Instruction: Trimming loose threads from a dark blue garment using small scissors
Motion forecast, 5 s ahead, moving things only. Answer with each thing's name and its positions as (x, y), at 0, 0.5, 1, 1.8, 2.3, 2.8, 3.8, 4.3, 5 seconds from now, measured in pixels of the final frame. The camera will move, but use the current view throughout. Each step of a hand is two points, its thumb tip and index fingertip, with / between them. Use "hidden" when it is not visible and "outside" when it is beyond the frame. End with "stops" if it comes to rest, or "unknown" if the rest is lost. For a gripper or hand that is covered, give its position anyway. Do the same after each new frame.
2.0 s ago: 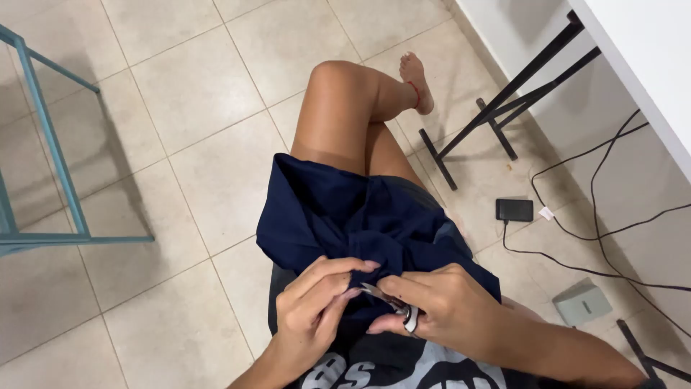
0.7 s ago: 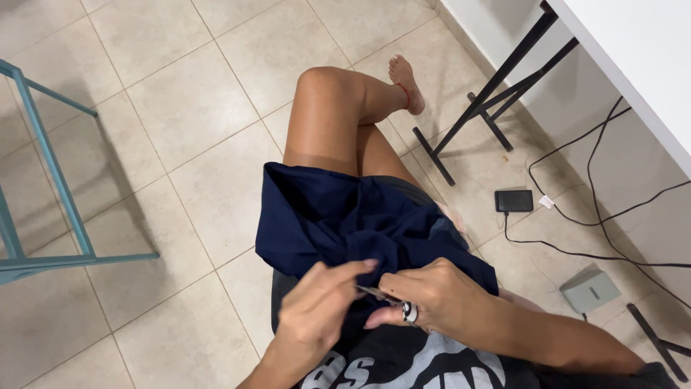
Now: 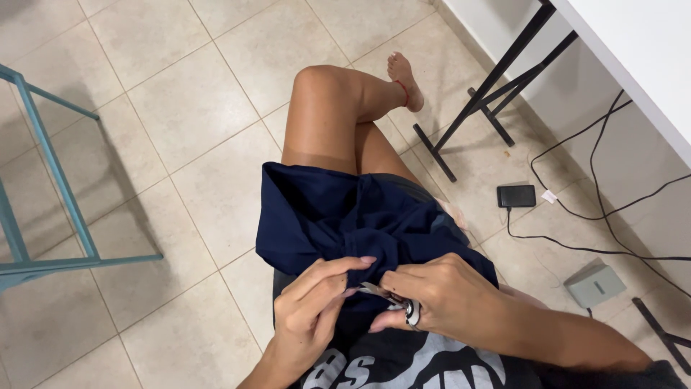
small scissors: (393, 298) (393, 297) (394, 297) (426, 295) (436, 271) (408, 240) (401, 299) stops
left hand: (344, 280)/(354, 294) (347, 284)/(357, 292) (358, 290)/(365, 295) (367, 295)/(369, 297) (364, 286)/(363, 283) (369, 283)/(371, 289) (359, 275)/(367, 281) stops
right hand: (370, 327)/(399, 298) (373, 326)/(400, 299) (374, 331)/(400, 298) (389, 281)/(405, 288) (389, 269)/(391, 271) (371, 257)/(376, 246) (380, 341)/(397, 295) (373, 322)/(399, 293) (375, 313)/(406, 293)

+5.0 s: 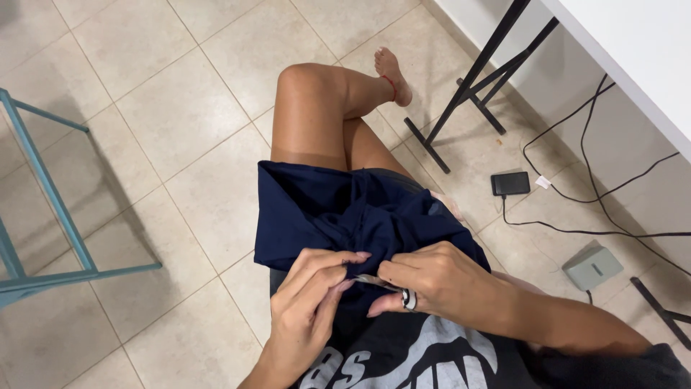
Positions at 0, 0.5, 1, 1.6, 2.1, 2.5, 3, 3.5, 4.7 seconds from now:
dark blue garment: (358, 225) (360, 224) (361, 223) (363, 224) (346, 225) (349, 227) (355, 228) (353, 228) (369, 253)
small scissors: (389, 289) (390, 294) (390, 293) (393, 292) (432, 258) (419, 265) (419, 292) (433, 291) (461, 217)
left hand: (345, 274)/(352, 280) (349, 274)/(356, 282) (344, 274)/(351, 281) (359, 280)/(366, 286) (363, 280)/(364, 279) (365, 289)/(371, 286) (372, 293)/(373, 295) (352, 288)/(361, 267) (373, 155)/(388, 151)
right hand: (367, 308)/(396, 286) (372, 332)/(404, 295) (373, 331)/(399, 295) (375, 334)/(395, 294) (391, 289)/(371, 230) (381, 302)/(386, 250) (379, 302)/(406, 294) (395, 284)/(406, 280) (413, 240)/(434, 227)

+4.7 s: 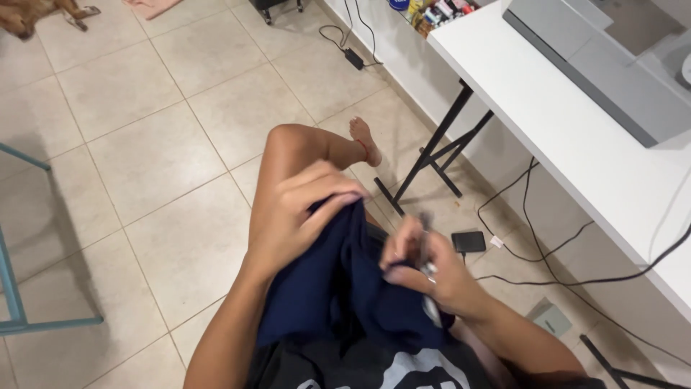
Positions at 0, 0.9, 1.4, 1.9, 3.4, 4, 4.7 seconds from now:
dark blue garment: (348, 283) (328, 270) (329, 267) (328, 261) (344, 260) stops
small scissors: (425, 254) (380, 241) (372, 232) (367, 313) (359, 316) stops
left hand: (356, 197)/(367, 195) (330, 277)/(325, 295) (324, 287)/(333, 299) (316, 283)/(332, 289) (319, 285)/(327, 302) (320, 289)/(323, 308) (320, 291)/(331, 306)
right hand: (386, 274)/(403, 263) (339, 253)/(341, 228) (343, 254)/(337, 188) (346, 360)/(371, 316) (335, 359)/(357, 315) (333, 326)/(366, 311) (336, 335)/(366, 312)

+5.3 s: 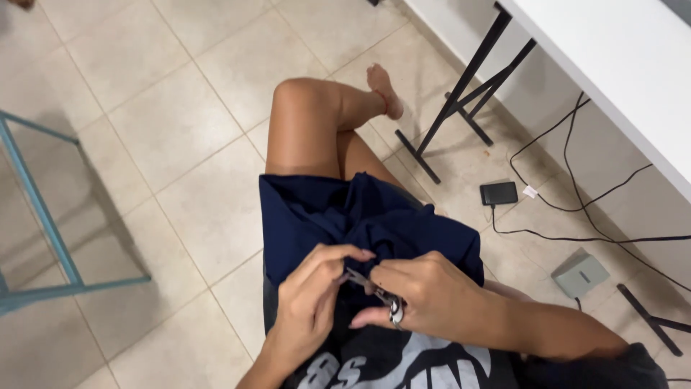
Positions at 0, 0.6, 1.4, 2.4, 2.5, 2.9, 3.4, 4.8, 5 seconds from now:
small scissors: (380, 293) (378, 295) (379, 293) (374, 293) (376, 293) (376, 293) (376, 293) (400, 272) (400, 259)
left hand: (335, 270)/(346, 283) (333, 268)/(346, 282) (327, 262)/(344, 270) (331, 270)/(343, 286) (333, 270)/(350, 280) (328, 267)/(350, 265) (346, 276)/(356, 278) (341, 274)/(347, 278) (339, 273)/(346, 281)
right hand: (353, 326)/(383, 291) (353, 328)/(383, 295) (357, 339)/(372, 302) (348, 324)/(375, 289) (352, 331)/(372, 293) (349, 322)/(374, 289) (348, 324)/(378, 290) (361, 268)/(383, 262) (363, 244)/(387, 249)

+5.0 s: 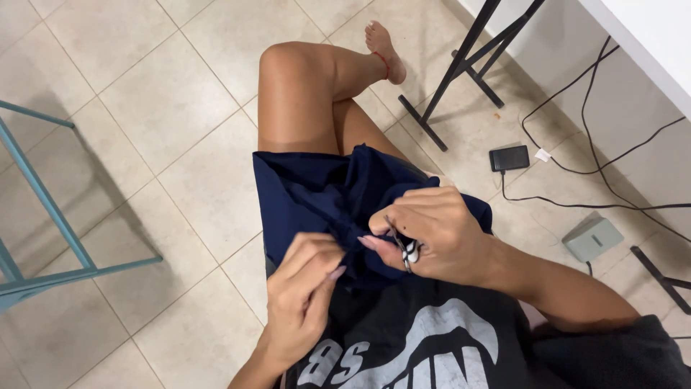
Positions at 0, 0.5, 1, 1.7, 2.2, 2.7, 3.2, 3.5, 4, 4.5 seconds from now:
dark blue garment: (360, 215) (360, 220) (359, 217) (372, 213) stops
small scissors: (403, 245) (415, 220) (435, 272) (378, 279) (377, 280) (380, 279) (379, 276) (379, 275) (376, 271) (374, 264)
right hand: (361, 231)/(387, 235) (363, 232)/(375, 204) (395, 320)/(384, 233) (357, 322)/(377, 275) (355, 331)/(378, 280) (357, 322)/(381, 279) (356, 314)/(378, 273) (357, 315)/(377, 272) (354, 296)/(384, 271) (348, 272)/(382, 265)

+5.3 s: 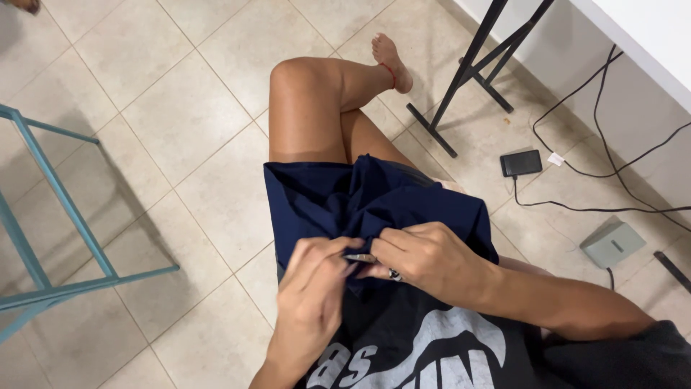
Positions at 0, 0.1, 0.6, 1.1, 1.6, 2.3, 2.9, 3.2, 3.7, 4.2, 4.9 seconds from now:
small scissors: (376, 263) (376, 262) (403, 248) (396, 249) (399, 222) (387, 275) (386, 274) (386, 271) (386, 274) (386, 272) (407, 241)
right hand: (360, 261)/(390, 263) (359, 257)/(394, 263) (360, 278)/(358, 256) (363, 232)/(359, 235) (353, 241)/(360, 222) (377, 311)/(394, 275) (376, 320)/(392, 282) (371, 308)/(403, 282) (375, 320)/(400, 280) (372, 315)/(401, 282) (365, 263)/(378, 251)

